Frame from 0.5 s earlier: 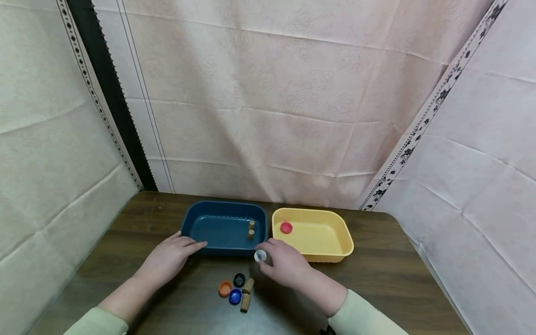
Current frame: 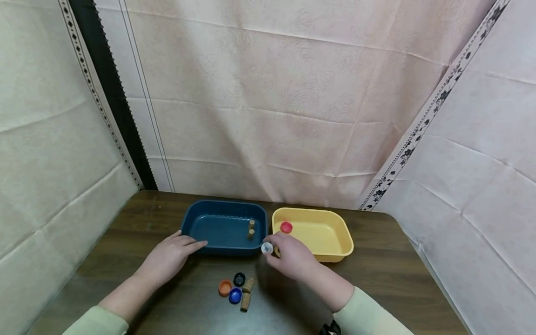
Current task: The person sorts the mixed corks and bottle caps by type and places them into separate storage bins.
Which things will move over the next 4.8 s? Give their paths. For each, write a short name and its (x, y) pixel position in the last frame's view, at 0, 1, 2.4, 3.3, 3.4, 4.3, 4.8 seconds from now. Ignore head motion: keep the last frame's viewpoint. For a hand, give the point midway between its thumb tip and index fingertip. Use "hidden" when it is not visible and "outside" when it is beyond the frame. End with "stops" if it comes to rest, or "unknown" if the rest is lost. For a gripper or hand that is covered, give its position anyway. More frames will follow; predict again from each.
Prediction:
white bottle cap: (267, 248) (289, 225) (299, 226) stops
right hand: (262, 251) (284, 225) (299, 225) (299, 226) (299, 226) (299, 227) (291, 241)

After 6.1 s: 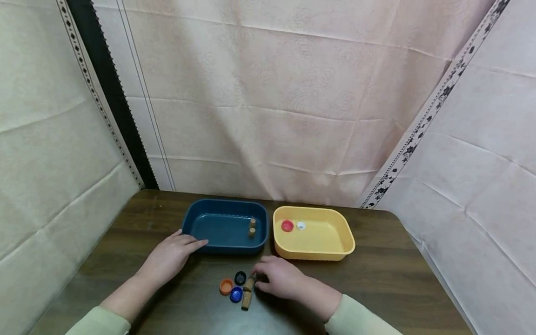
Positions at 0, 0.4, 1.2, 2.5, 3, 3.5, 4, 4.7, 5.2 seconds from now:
brown cork: (249, 284) (249, 283) (249, 282) (253, 267) (256, 246) (256, 233) (252, 234) (251, 237) (251, 238)
right hand: (250, 281) (249, 281) (250, 281) (253, 265) (254, 245) (254, 231) (249, 233) (249, 238) (248, 238)

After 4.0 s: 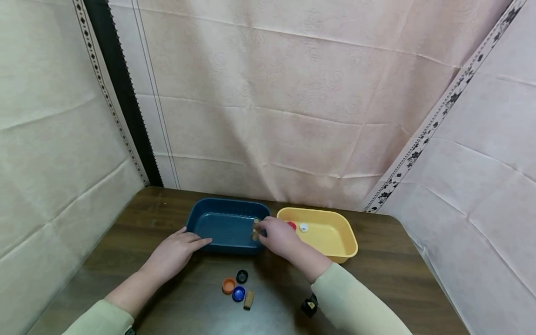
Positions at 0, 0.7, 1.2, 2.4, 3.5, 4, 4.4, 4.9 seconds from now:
right hand: (253, 233) (252, 238) (252, 238) (249, 236) (258, 254) (252, 272) (248, 294) (242, 306)

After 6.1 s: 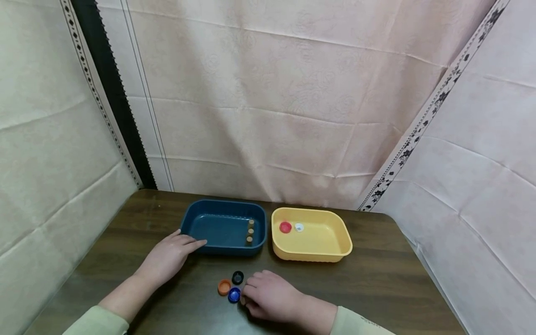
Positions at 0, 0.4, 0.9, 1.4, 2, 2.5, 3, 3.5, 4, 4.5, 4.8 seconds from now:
brown cork: (244, 300) (246, 294) (248, 291) (252, 269) (254, 249) (251, 220) (240, 212) (238, 210) (239, 218) stops
right hand: (242, 303) (243, 297) (244, 294) (247, 271) (249, 248) (246, 221) (238, 210) (238, 207) (238, 218) stops

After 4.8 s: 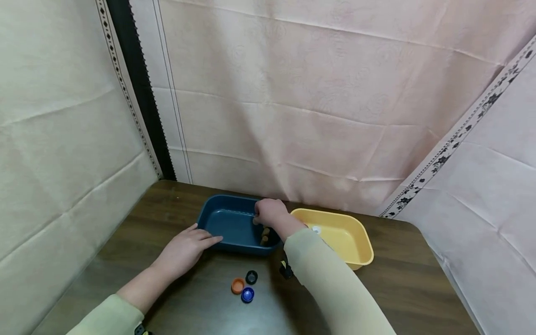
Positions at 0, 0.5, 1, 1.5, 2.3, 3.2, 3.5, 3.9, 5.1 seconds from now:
right hand: (253, 218) (249, 211) (254, 217) (265, 241) (284, 266) (262, 277) (252, 275) (247, 277) (255, 272)

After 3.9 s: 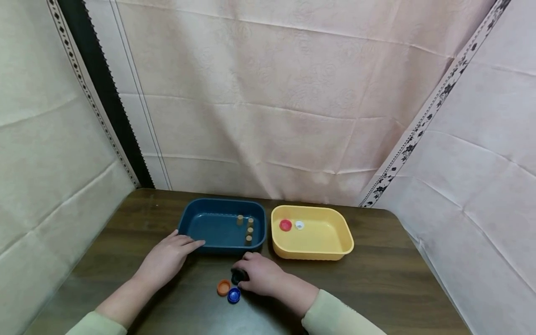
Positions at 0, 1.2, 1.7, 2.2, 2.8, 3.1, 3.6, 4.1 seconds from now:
black bottle cap: (237, 276) (245, 271) (263, 252) (289, 222) (307, 216) (310, 218) (311, 224) (311, 225)
right hand: (233, 278) (240, 273) (258, 253) (283, 225) (303, 219) (308, 222) (310, 228) (309, 228)

